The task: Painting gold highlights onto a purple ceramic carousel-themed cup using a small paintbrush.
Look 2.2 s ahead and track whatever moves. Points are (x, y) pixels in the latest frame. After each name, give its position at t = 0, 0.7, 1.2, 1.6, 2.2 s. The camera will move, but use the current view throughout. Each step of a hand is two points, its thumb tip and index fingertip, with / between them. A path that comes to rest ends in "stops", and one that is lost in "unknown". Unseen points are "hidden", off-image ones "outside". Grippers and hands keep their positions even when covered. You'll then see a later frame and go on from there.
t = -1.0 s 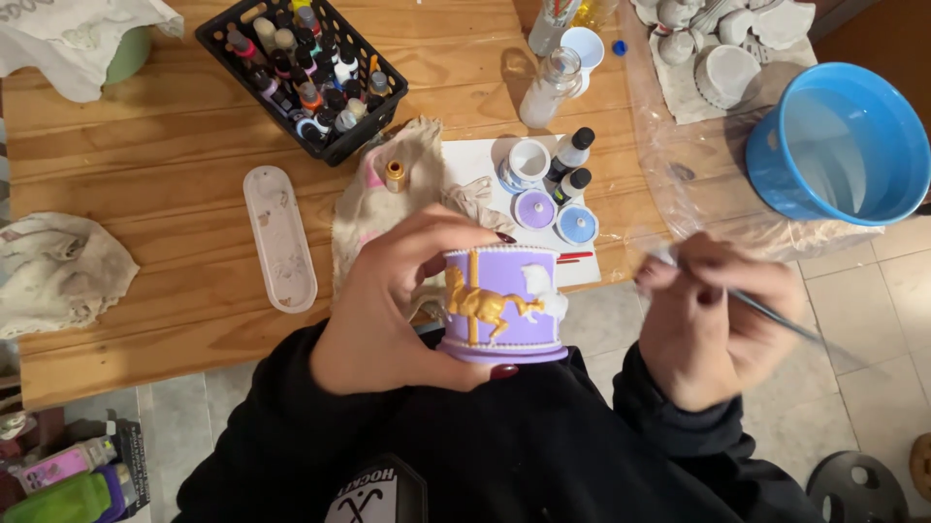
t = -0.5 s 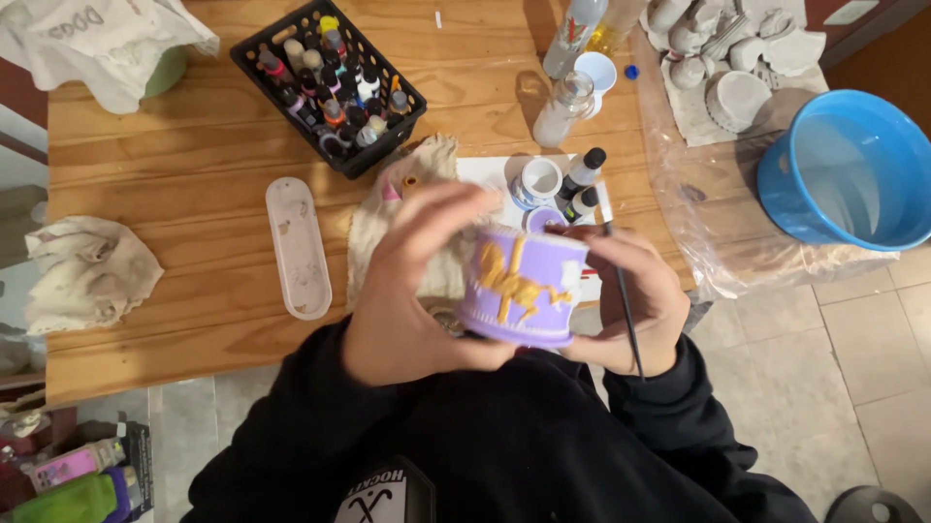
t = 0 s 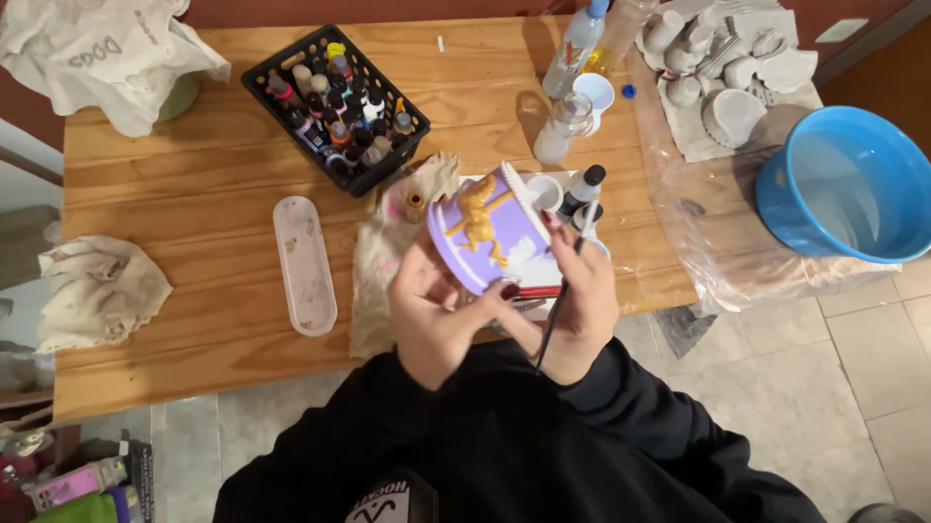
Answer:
purple ceramic carousel cup: (489, 230) (376, 289) (396, 310) (399, 296) (454, 232)
small black paintbrush: (566, 285) (476, 257) (466, 266) (476, 245) (620, 237)
left hand: (502, 288)/(459, 209) (378, 321)/(353, 278) (390, 330)/(372, 303) (392, 316)/(373, 288) (453, 259)/(412, 193)
right hand: (492, 298)/(562, 237) (462, 265)/(455, 270) (449, 271)/(444, 273) (458, 251)/(452, 250) (603, 241)/(615, 245)

